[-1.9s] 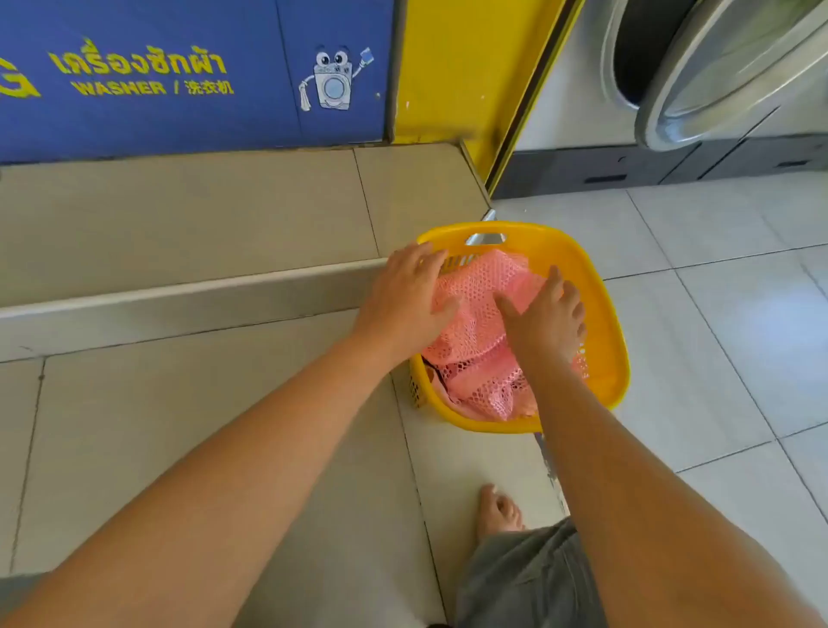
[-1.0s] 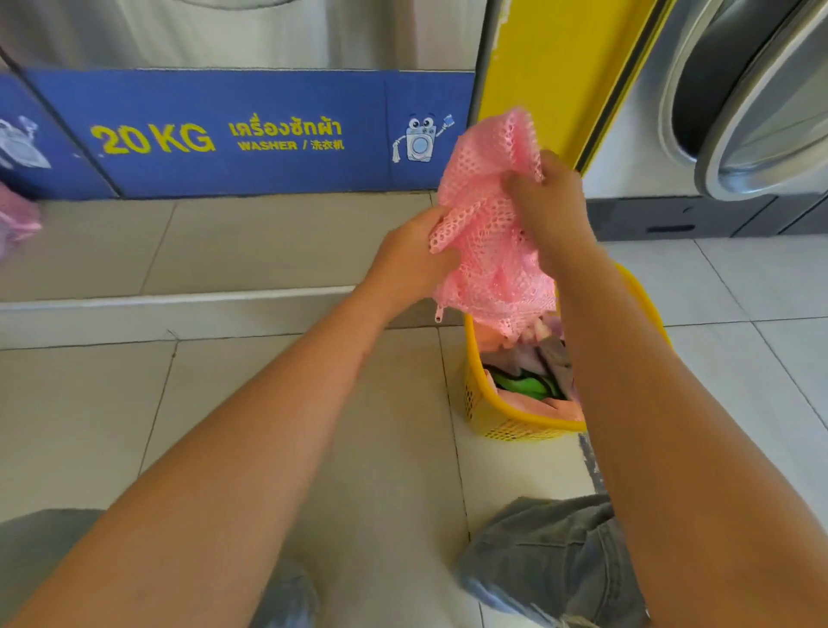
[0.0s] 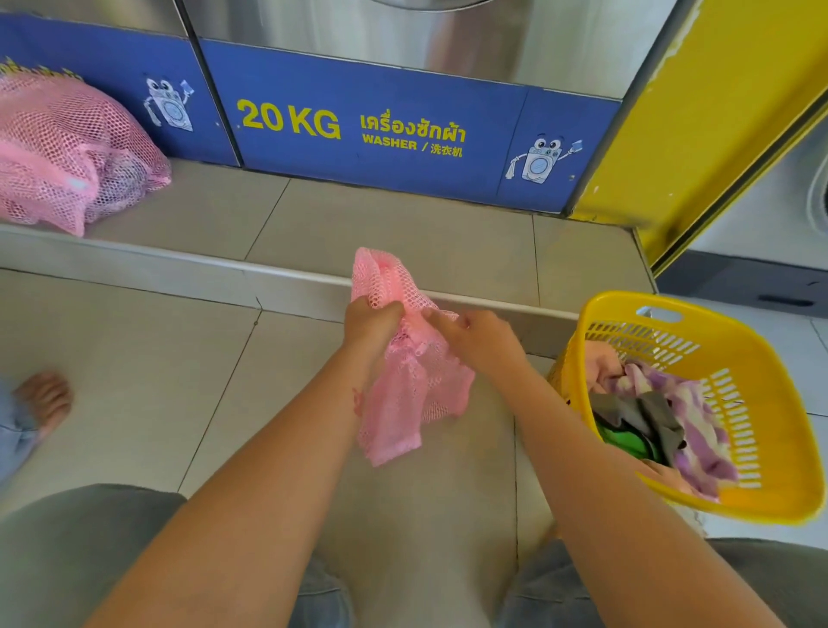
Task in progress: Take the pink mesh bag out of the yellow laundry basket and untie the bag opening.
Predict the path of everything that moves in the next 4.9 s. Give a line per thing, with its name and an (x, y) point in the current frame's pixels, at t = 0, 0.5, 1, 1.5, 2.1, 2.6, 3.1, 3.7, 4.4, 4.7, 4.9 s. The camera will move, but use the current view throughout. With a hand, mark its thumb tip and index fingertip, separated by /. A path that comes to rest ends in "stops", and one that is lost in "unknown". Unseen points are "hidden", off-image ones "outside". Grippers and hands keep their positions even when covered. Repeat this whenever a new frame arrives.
pink mesh laundry bag: (408, 356) (422, 346) (421, 380) (413, 383) (408, 382) (410, 377) (405, 365) (424, 387) (385, 327) (388, 335) (405, 350)
left hand: (401, 314)/(393, 305) (408, 309)/(395, 315) (441, 273)/(442, 282) (427, 268)/(428, 281) (420, 262)/(416, 278) (435, 247)/(441, 262) (420, 238)/(421, 255) (401, 274)/(372, 298) (356, 208)/(367, 227) (393, 226)/(391, 248) (434, 261)/(427, 279)
right hand: (426, 308)/(455, 344) (458, 286)/(468, 281) (454, 282)/(446, 272) (450, 289)/(448, 296) (450, 274)/(447, 283) (449, 260)/(449, 266) (454, 268)/(453, 274) (447, 328)/(445, 329) (457, 389)/(455, 387) (449, 397)/(449, 399) (443, 321)/(462, 309)

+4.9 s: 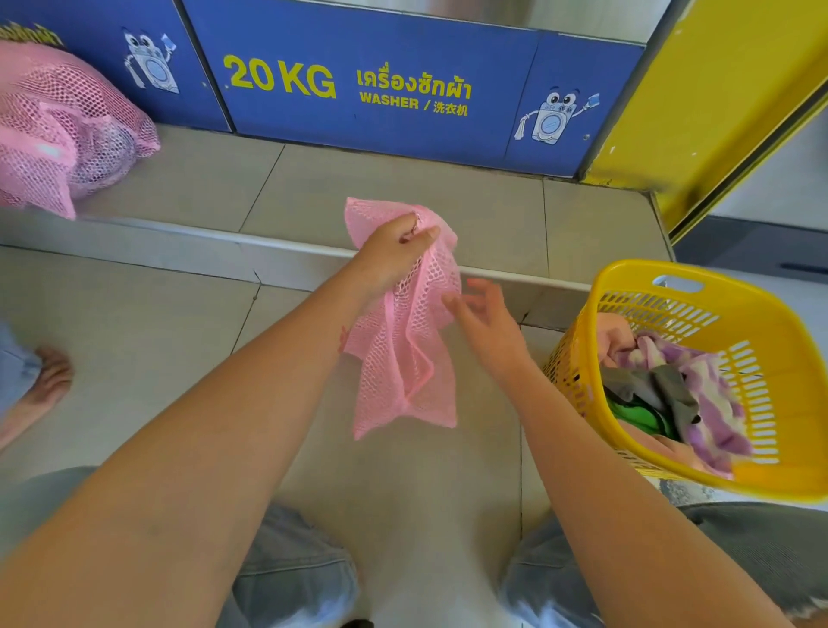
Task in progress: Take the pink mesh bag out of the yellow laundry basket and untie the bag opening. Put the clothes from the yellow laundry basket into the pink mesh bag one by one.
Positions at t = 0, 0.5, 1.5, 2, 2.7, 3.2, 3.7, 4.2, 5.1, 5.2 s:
pink mesh laundry bag: (405, 324) (425, 322) (426, 314) (410, 339) (417, 328) (417, 334) (457, 347) (462, 353) (436, 346) (440, 319)
gray and green garment: (649, 401) (649, 401) (649, 401) (649, 401) (649, 401) (649, 401) (649, 401) (663, 348) (473, 301) (448, 322)
left hand: (435, 228)/(428, 248) (387, 221)/(390, 243) (342, 234)/(357, 240) (399, 237)/(410, 254) (389, 283)/(390, 236) (437, 231)/(436, 227) (467, 230)/(462, 242) (467, 239)/(459, 254) (462, 213)/(470, 247) (455, 204)/(476, 237)
right hand: (445, 293)/(466, 280) (495, 283)/(485, 287) (540, 263)/(530, 265) (483, 263)/(528, 265) (510, 298)/(510, 293) (478, 289)/(500, 281) (616, 335)/(676, 321) (657, 360)/(663, 338) (431, 306)/(444, 286) (418, 336)/(427, 313)

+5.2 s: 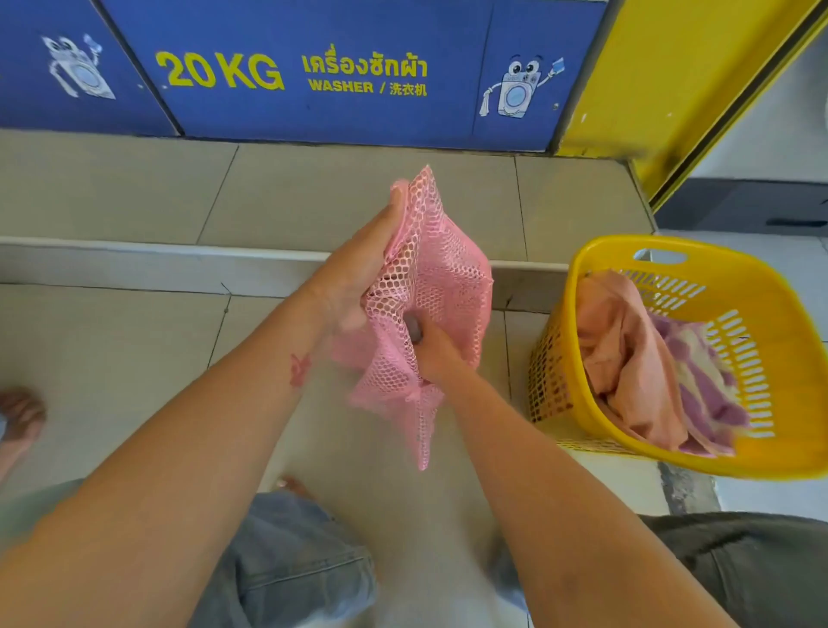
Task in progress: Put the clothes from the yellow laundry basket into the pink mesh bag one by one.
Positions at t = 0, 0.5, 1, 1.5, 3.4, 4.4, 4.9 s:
pink mesh laundry bag: (408, 324) (418, 348) (448, 347) (449, 353) (434, 354) (440, 339) (425, 324)
gray and green garment: (414, 328) (435, 382) (469, 389) (476, 393) (454, 390) hidden hidden
peach garment: (627, 359) (627, 359) (618, 325) (675, 309) (589, 228) (471, 291) (425, 316)
left hand: (409, 198)/(439, 230) (382, 218)/(390, 221) (417, 225)/(417, 232) (417, 221)/(418, 232) (383, 207)/(417, 233) (496, 208)/(521, 247) (360, 195)/(380, 214)
right hand: (391, 341)/(400, 313) (439, 315)/(446, 275) (572, 339)/(638, 309) (707, 255)/(717, 241) (616, 184)/(632, 162) unknown

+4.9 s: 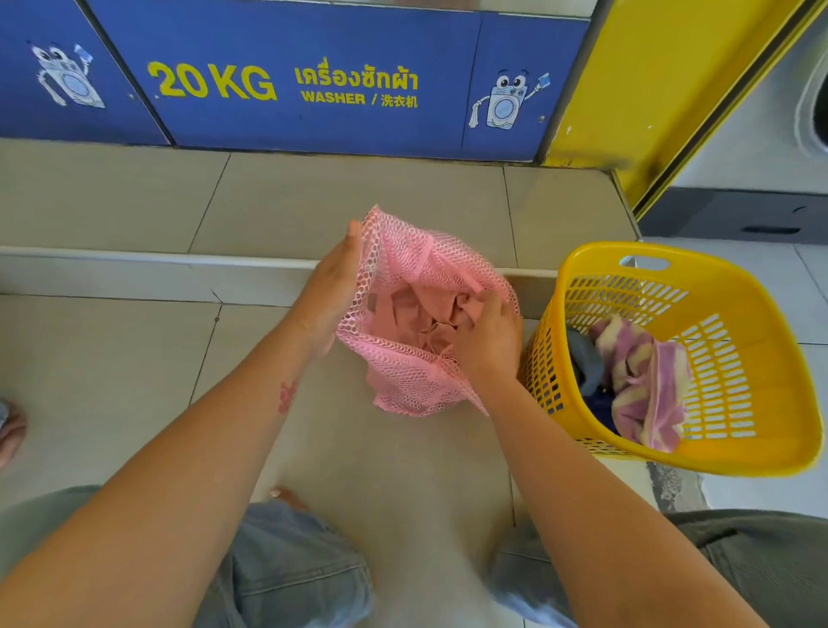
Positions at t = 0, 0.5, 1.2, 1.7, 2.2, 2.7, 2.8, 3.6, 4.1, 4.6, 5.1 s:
pink mesh laundry bag: (420, 330) (455, 339) (485, 339) (483, 339) (455, 374) (443, 312) (439, 312) (459, 354) (469, 346) (470, 343) (456, 348)
peach garment: (424, 321) (445, 327) (500, 332) (486, 333) (475, 323) (463, 311) (466, 312) (477, 350) stops
purple and white striped garment: (644, 382) (644, 382) (638, 355) (672, 314) (545, 293) (422, 307) (419, 313) (465, 347) (492, 325) (493, 322) (463, 338)
slate gray garment: (585, 363) (585, 363) (585, 363) (585, 363) (585, 363) (585, 363) (585, 363) (585, 363) (565, 351) (579, 343) (636, 205)
left hand: (357, 204)/(375, 223) (397, 231)/(409, 237) (482, 241)/(469, 246) (453, 227)/(448, 237) (409, 213)/(443, 236) (391, 227)/(407, 231) (380, 218)/(396, 225) (406, 240)/(417, 252) (440, 251)/(429, 251) (434, 238)/(428, 245) (393, 235)/(434, 259)
right hand: (465, 329)/(477, 304) (568, 264)/(606, 229) (606, 354)/(631, 339) (672, 290)/(668, 277) (533, 271)/(503, 260) (402, 348)/(409, 312) (408, 361)/(415, 324) (565, 272)/(592, 241) (535, 377)/(561, 321) (585, 328)/(599, 308) (637, 161)/(651, 116)

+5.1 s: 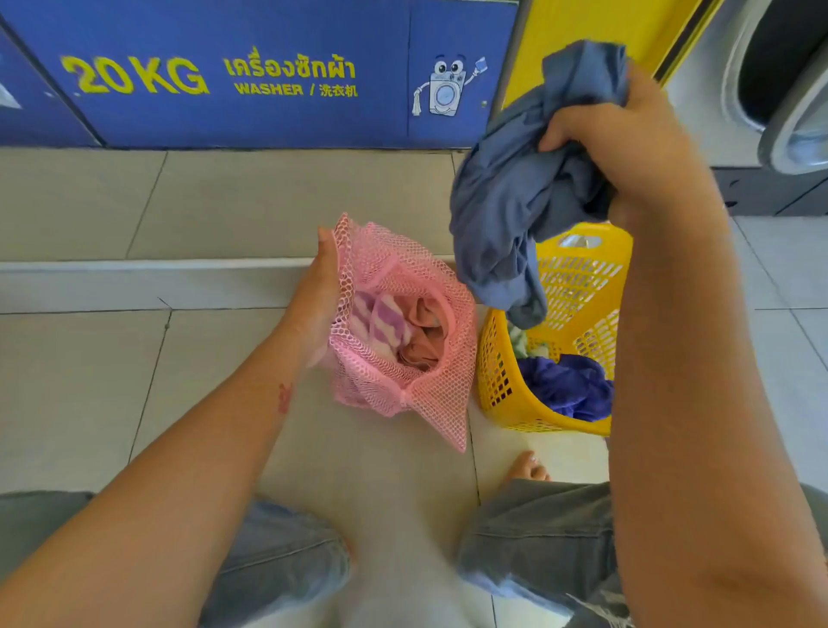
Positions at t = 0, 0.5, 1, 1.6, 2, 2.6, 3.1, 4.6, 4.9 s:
pink mesh laundry bag: (401, 337) (374, 348) (384, 341) (385, 339) (374, 314) (386, 339) (406, 338) (385, 304) (382, 308)
peach garment: (423, 331) hidden hidden hidden (397, 306) (409, 337) (421, 335) hidden hidden
slate gray garment: (530, 181) (437, 301) (401, 320) (398, 308) (358, 312) (361, 332) (389, 331) hidden hidden
dark blue garment: (567, 386) (567, 386) (567, 386) (567, 386) (567, 386) (567, 386) (550, 390) (398, 316) (388, 321)
left hand: (325, 227)/(375, 249) (303, 204)/(353, 232) (305, 219)/(341, 229) (306, 212)/(334, 227) (298, 216)/(336, 227) (304, 224)/(336, 245) (348, 224)/(352, 231) (304, 218)/(350, 234) (296, 224)/(341, 230)
right hand: (542, 140)/(555, 95) (362, 306)/(373, 282) (413, 270)/(440, 201) (450, 267)/(464, 251) (341, 352)/(335, 326) (428, 273)/(436, 242) (529, 373)/(547, 334) (337, 343)/(333, 316) (349, 334)/(354, 304)

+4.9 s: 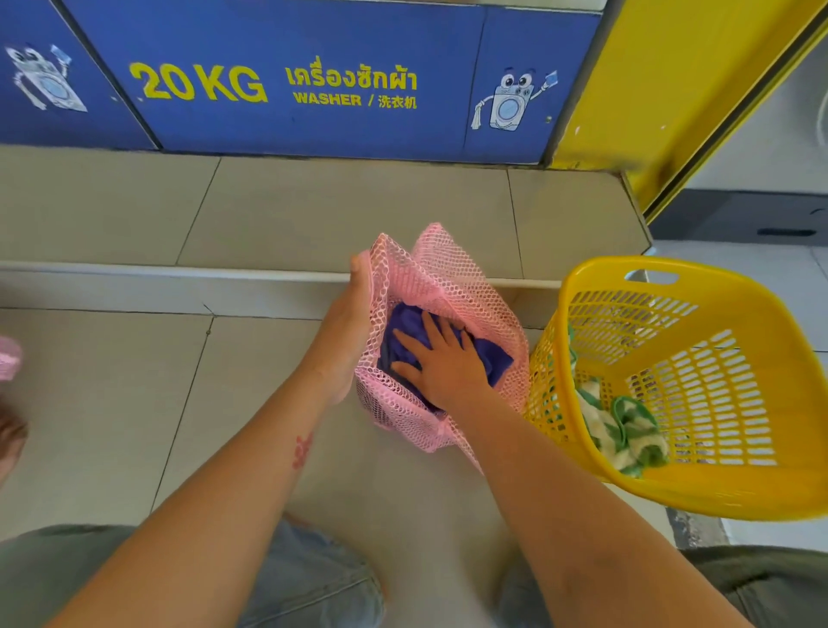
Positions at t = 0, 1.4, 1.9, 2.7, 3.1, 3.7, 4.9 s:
pink mesh laundry bag: (442, 343) (471, 359) (471, 356) (463, 362) (446, 370) (437, 366) (432, 357)
dark blue garment: (440, 350) (495, 362) (494, 358) (480, 373) (454, 391) (491, 386) (491, 392)
green and white striped garment: (621, 430) (566, 400) (577, 387) (596, 361) (600, 207) (407, 317) (395, 340)
left hand: (359, 250)/(402, 256) (428, 245)/(413, 243) (428, 247)/(417, 244) (405, 247)/(410, 260) (362, 270)/(382, 275) (350, 248)/(404, 271) (339, 247)/(381, 256)
right hand: (396, 360)/(401, 327) (545, 364)/(556, 365) unknown

